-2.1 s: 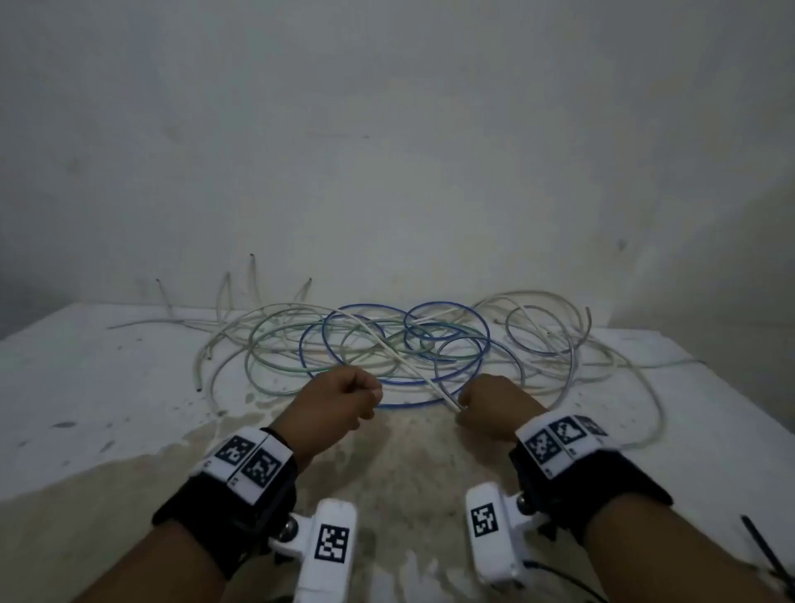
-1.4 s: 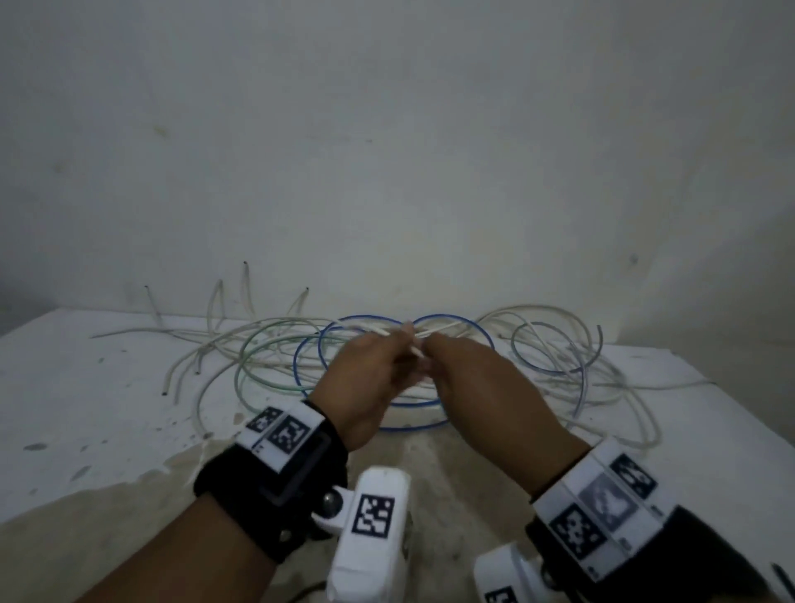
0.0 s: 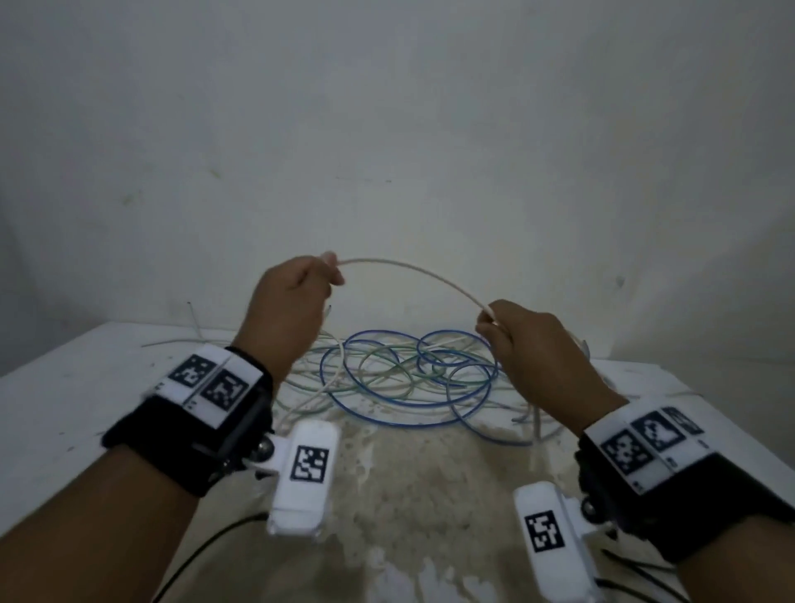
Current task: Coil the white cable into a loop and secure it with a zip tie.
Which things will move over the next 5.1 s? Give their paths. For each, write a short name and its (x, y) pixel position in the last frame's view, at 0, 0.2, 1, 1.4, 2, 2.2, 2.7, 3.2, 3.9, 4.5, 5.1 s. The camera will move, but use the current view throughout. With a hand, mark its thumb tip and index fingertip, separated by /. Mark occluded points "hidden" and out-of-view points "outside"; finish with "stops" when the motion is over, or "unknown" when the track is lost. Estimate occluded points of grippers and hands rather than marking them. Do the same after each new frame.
white cable: (400, 264) (384, 251) (368, 276) (341, 358) (337, 343) (309, 335) (151, 310) (191, 326) (285, 284) (270, 275) (277, 302)
left hand: (325, 249)/(338, 281) (279, 241)/(300, 268) (332, 291)/(352, 294) (340, 291)/(364, 295) (295, 260)/(306, 270) (270, 241)/(285, 255) (69, 204)/(66, 203) (102, 218)/(109, 232) (235, 282)/(259, 297) (277, 282)/(300, 304) (228, 259)/(245, 282)
right hand: (478, 321)/(485, 337) (486, 321)/(482, 318) (434, 326)/(425, 343) (377, 358)/(373, 382) (315, 392)/(311, 407) (320, 397)/(313, 443) (322, 430)/(322, 465) (371, 343)/(395, 368) (328, 265)/(315, 269) (287, 281)/(269, 271) (250, 356)/(258, 373)

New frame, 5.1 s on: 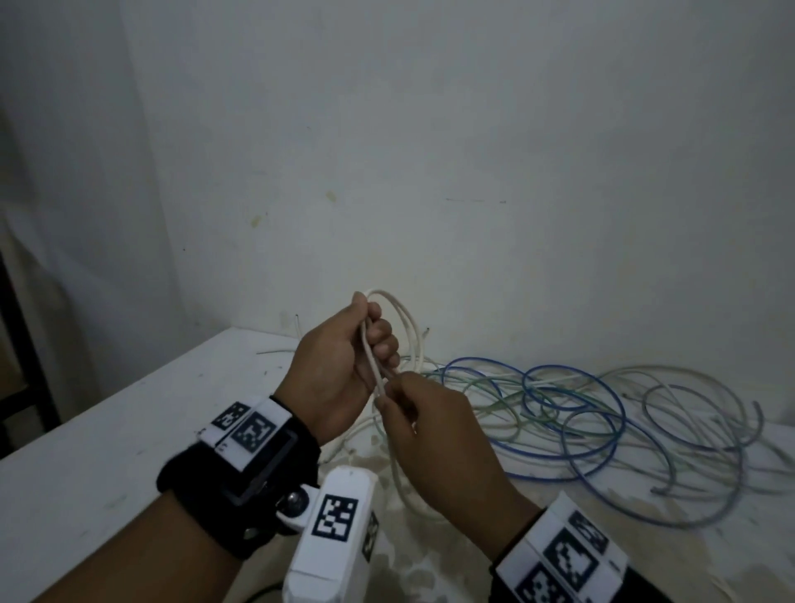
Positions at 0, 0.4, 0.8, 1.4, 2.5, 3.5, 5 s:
white cable: (404, 338) (406, 379) (406, 390) (439, 395) (489, 321) (475, 335) (451, 400)
left hand: (358, 290)/(376, 316) (369, 295)/(382, 326) (371, 293)/(403, 316) (427, 316)/(415, 278) (477, 410)/(463, 438) (383, 352)/(392, 335) (443, 315)/(451, 356)
right hand: (375, 393)/(382, 412) (421, 364)/(434, 349) (445, 340)/(449, 341) (417, 336)/(401, 357) (527, 265)/(520, 276) (539, 304)/(530, 326) (463, 330)/(466, 345)

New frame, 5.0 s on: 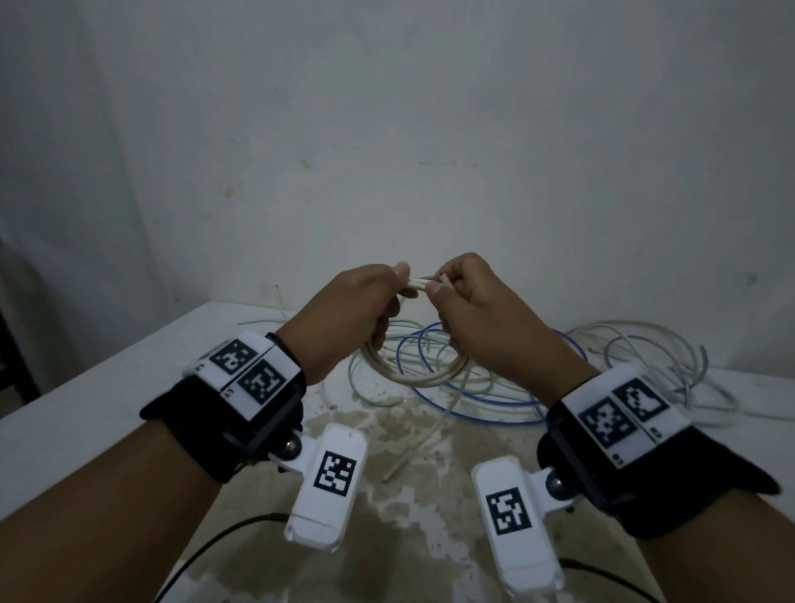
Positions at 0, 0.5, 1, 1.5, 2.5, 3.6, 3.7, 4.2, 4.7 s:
white cable: (416, 342) (415, 344) (416, 354) (404, 322) (418, 338) (414, 339) (419, 341) (421, 395) (419, 359)
left hand: (407, 264)/(416, 302) (406, 283)/(418, 307) (415, 280)/(435, 287) (389, 256)/(406, 260) (380, 235)/(396, 304) (354, 274)/(373, 312) (366, 286)/(384, 323) (409, 295)/(408, 358) (361, 286)/(383, 331)
right hand: (426, 277)/(430, 291) (423, 293)/(419, 288) (423, 293)/(437, 294) (452, 271)/(432, 271) (427, 296)/(435, 317) (455, 301)/(434, 330) (460, 293)/(436, 316) (414, 347)/(427, 296) (471, 338)/(436, 354)

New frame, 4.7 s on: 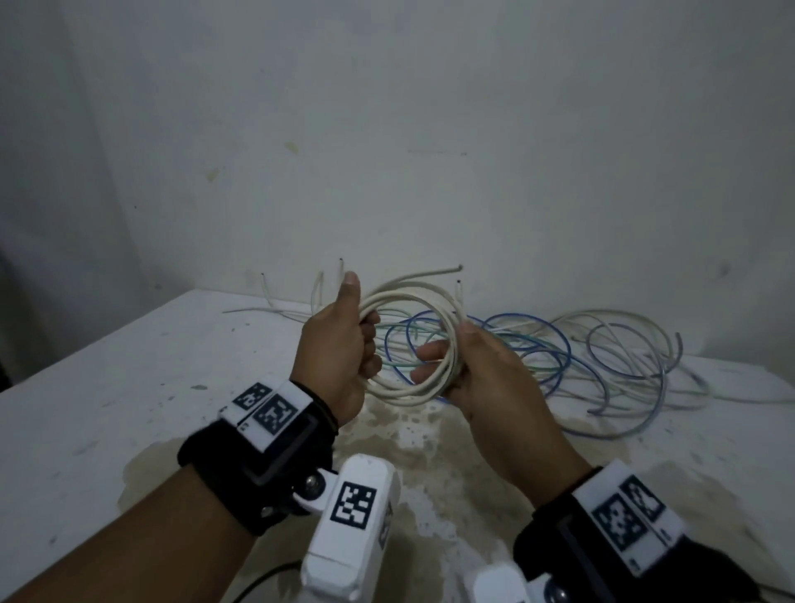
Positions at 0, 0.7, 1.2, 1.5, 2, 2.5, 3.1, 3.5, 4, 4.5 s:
white cable: (410, 342) (432, 348) (426, 358) (422, 365) (416, 380) (428, 394) (460, 418) (489, 440) (510, 456) (539, 489)
left hand: (351, 270)/(374, 314) (430, 307)/(430, 305) (407, 306)/(432, 308) (405, 299)/(424, 323) (415, 319)/(426, 337) (423, 317)/(442, 324) (454, 340)/(474, 346) (483, 367)/(496, 373) (503, 387)/(511, 382) (522, 416)/(527, 416)
right hand: (461, 321)/(427, 337) (463, 313)/(449, 308) (460, 319)/(438, 325) (453, 316)/(433, 302) (444, 330)/(421, 314) (444, 333)/(428, 314) (472, 354)/(453, 338) (500, 372)/(485, 369) (517, 390)/(509, 384) (619, 412)/(610, 420)

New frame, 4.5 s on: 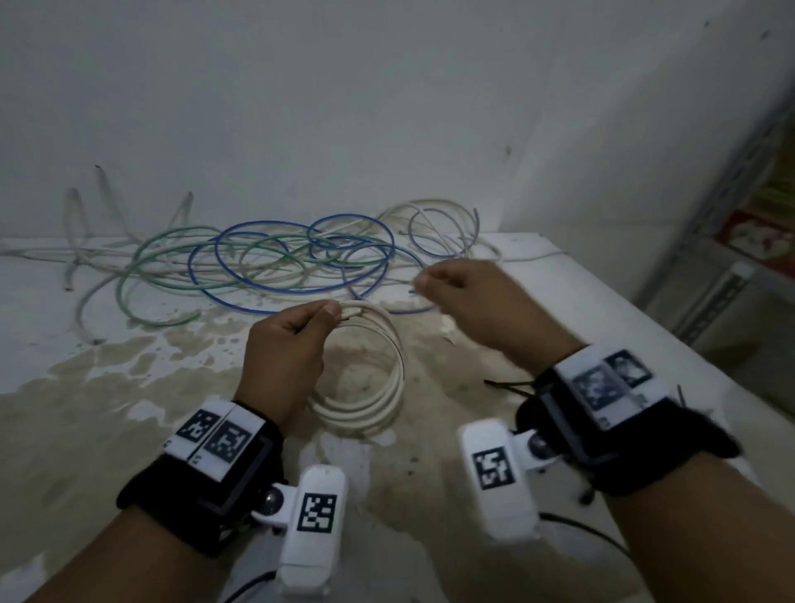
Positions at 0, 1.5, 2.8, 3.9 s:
white cable: (356, 367) (310, 361) (267, 365) (269, 357)
black zip tie: hidden (322, 366) (264, 313) (247, 283)
left hand: (331, 303)/(338, 302) (276, 302)/(285, 302) (256, 300)/(274, 305) (238, 290)/(245, 273)
right hand: (412, 275)/(408, 286) (324, 373)/(320, 393) (274, 293)/(264, 311) (261, 277)/(253, 258)

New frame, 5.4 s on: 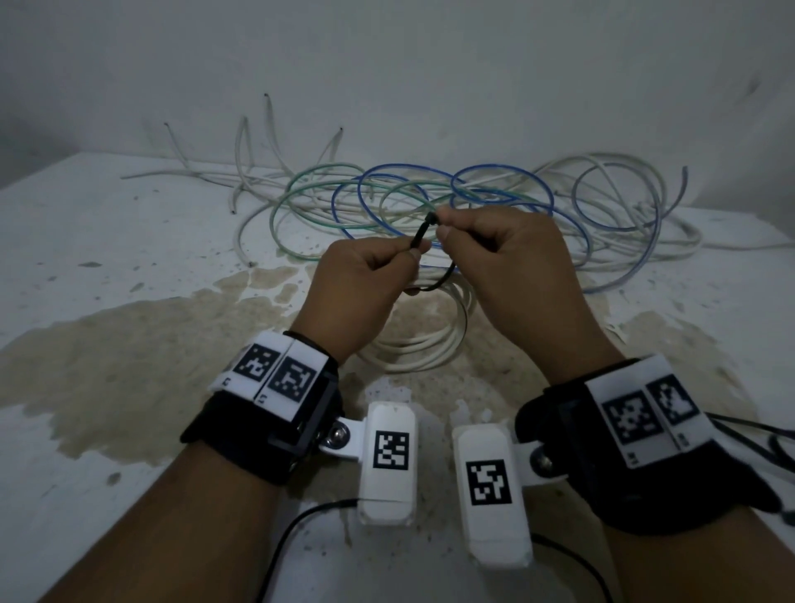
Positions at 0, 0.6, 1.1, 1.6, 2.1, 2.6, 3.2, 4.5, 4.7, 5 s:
black zip tie: (431, 255) (447, 267) (451, 267) (440, 269) (443, 250) (446, 240) (458, 223) (422, 254) (443, 236) (457, 231)
left hand: (414, 247)/(428, 225) (425, 252)/(439, 264) (428, 249)/(443, 261) (424, 257)/(438, 273) (444, 232)/(451, 224) (447, 254)/(446, 236) (446, 271)/(441, 254) (404, 252)/(417, 257) (421, 254)/(434, 240) (438, 264)/(446, 254)
right hand: (442, 223)/(432, 204) (444, 223)/(435, 231) (433, 233)/(438, 251) (421, 243)/(441, 271) (437, 222)/(434, 228) (445, 218)/(447, 236) (473, 180)/(470, 197) (425, 251)/(416, 244) (445, 224)/(443, 229) (454, 216)/(449, 238)

